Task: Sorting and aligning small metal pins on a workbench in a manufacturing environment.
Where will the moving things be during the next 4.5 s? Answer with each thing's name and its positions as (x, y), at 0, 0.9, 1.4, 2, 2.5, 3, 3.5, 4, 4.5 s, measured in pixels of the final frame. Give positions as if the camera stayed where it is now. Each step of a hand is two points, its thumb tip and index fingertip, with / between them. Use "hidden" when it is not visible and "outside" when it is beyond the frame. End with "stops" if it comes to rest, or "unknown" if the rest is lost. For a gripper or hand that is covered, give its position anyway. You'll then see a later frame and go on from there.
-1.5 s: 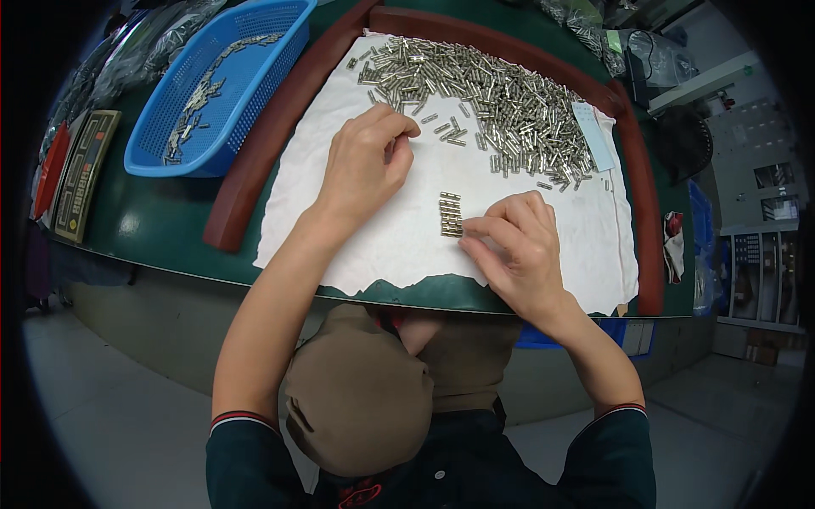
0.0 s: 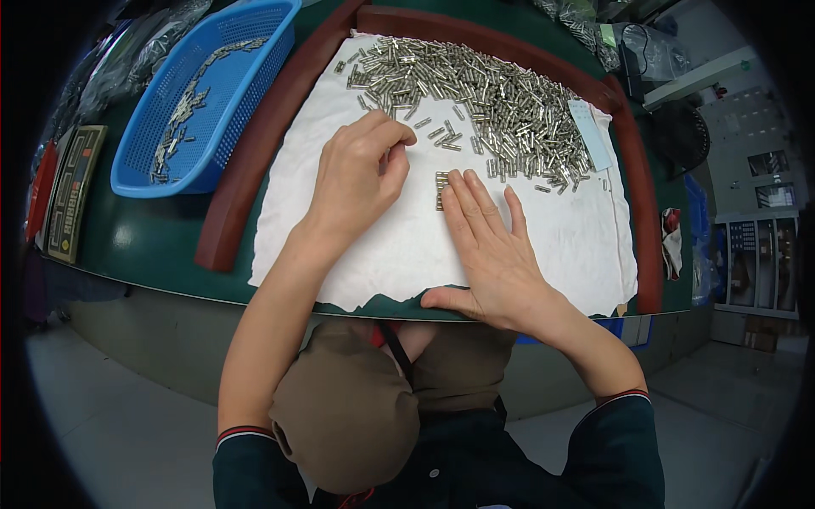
left hand: (387, 150)/(399, 144) (388, 152)/(399, 144) (388, 152)/(400, 146) (389, 153)/(401, 146) (386, 164)/(401, 155) (371, 254)/(405, 227) (339, 252)/(362, 226) (382, 224)/(425, 196) (385, 220)/(426, 188)

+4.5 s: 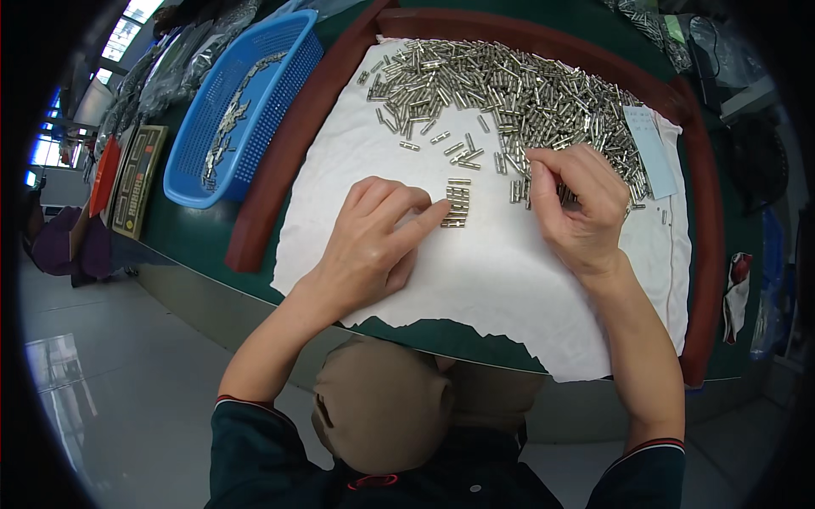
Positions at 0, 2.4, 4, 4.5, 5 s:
small bunch of metal pins: (457, 204) (456, 220) (455, 208) (455, 224) (454, 226)
left hand: (401, 239)/(441, 210) (438, 249)/(444, 219) (405, 208)/(452, 180) (403, 240)/(447, 216) (435, 246)/(443, 199)

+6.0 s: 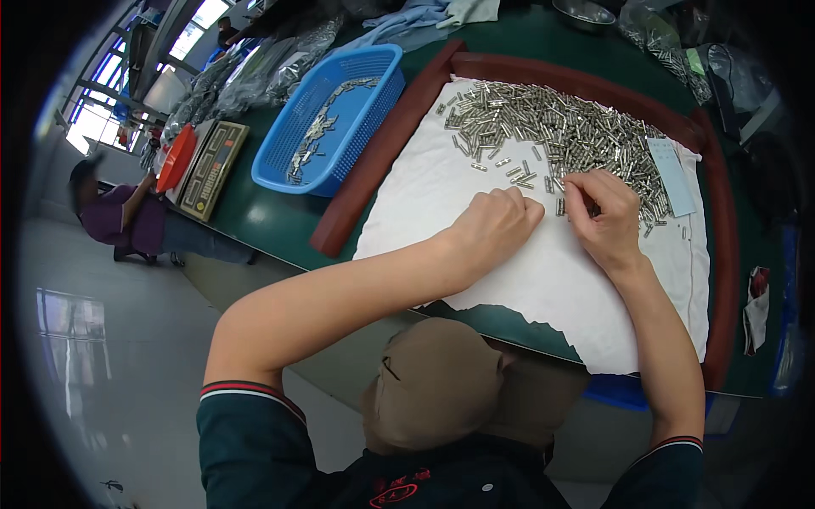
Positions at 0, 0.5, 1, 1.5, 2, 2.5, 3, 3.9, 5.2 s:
small bunch of metal pins: (520, 174) (520, 174) (520, 174) (520, 174) (520, 174) (520, 174) (517, 181) (517, 195) (517, 197)
left hand: (502, 222)/(506, 212) (520, 222)/(522, 211) (508, 214)/(511, 201) (493, 178)/(522, 186) (297, 96)/(306, 98) (489, 181)/(484, 165) (509, 192)/(513, 173) (465, 174)/(471, 169) (495, 198)/(502, 180)

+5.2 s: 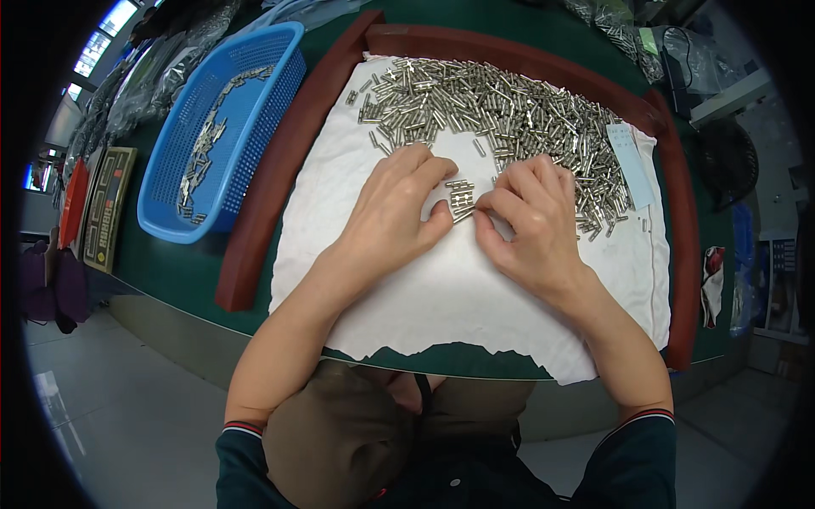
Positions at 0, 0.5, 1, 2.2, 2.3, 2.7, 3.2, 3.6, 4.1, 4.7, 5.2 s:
small bunch of metal pins: (461, 201) (462, 207) (461, 203) (467, 238) (468, 239) (464, 226) (460, 210) (468, 235) (465, 237) (462, 240) (473, 239)
left hand: (431, 204)/(439, 181) (426, 205)/(442, 184) (426, 210)/(440, 185) (403, 183)/(426, 171) (405, 182)/(426, 172) (409, 176)/(427, 169) (390, 154)/(403, 150) (383, 148)/(398, 143) (368, 139)/(380, 127) stops
right hand: (485, 214)/(487, 209) (490, 217)/(486, 207) (472, 226)/(486, 223) (440, 354)/(481, 231) (440, 358)/(483, 233) (433, 327)/(474, 204) (424, 286)/(467, 172) (459, 304)/(504, 206) (419, 273)/(462, 163) (429, 350)/(471, 235) (466, 266)/(466, 226)

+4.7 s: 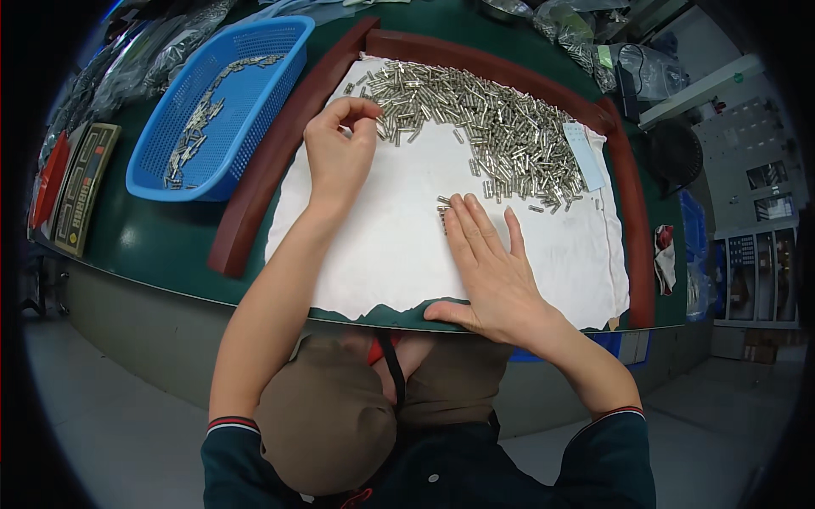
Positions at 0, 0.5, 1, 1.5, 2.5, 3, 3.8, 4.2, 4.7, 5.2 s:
left hand: (362, 122)/(374, 112) (360, 125)/(373, 113) (406, 162)/(419, 154) (409, 202)/(431, 183) (410, 214)/(425, 187) (431, 220)/(437, 193) (431, 217)/(438, 187) (417, 200)/(415, 192) (420, 208)/(439, 172) (444, 314)/(437, 195)
right hand: (417, 316)/(451, 210) (446, 240)/(446, 204) (454, 209)/(456, 188) (472, 213)/(461, 202) (469, 217)/(469, 184) (487, 188)/(485, 182) (458, 214)/(461, 214) (456, 204)/(462, 204) (478, 189)/(476, 180) (487, 176)/(488, 172)

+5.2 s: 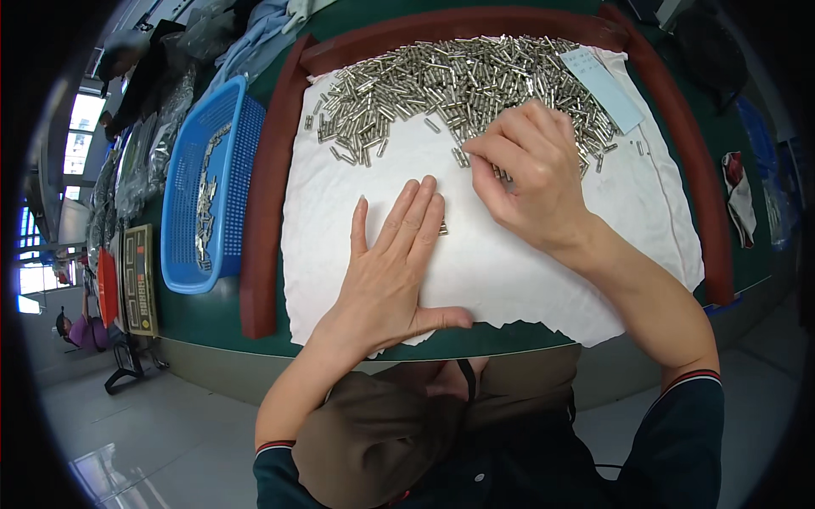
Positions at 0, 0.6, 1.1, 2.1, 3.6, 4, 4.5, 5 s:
small bunch of metal pins: (443, 228) (430, 237) (430, 239) hidden (407, 181) (430, 190) hidden hidden
left hand: (470, 329)/(430, 198) (393, 275)/(397, 253) (415, 261)/(428, 213) (421, 238)/(429, 222) (373, 155)/(424, 142) (400, 156)/(454, 153) (182, 171)/(199, 154) (205, 187)/(183, 145)
right hand: (477, 158)/(474, 155) (465, 158)/(464, 159) (471, 148)/(468, 148) (480, 154)/(472, 150) (473, 191)/(471, 188) (466, 174)/(462, 161) (490, 174)/(482, 170) (481, 183)/(473, 179)

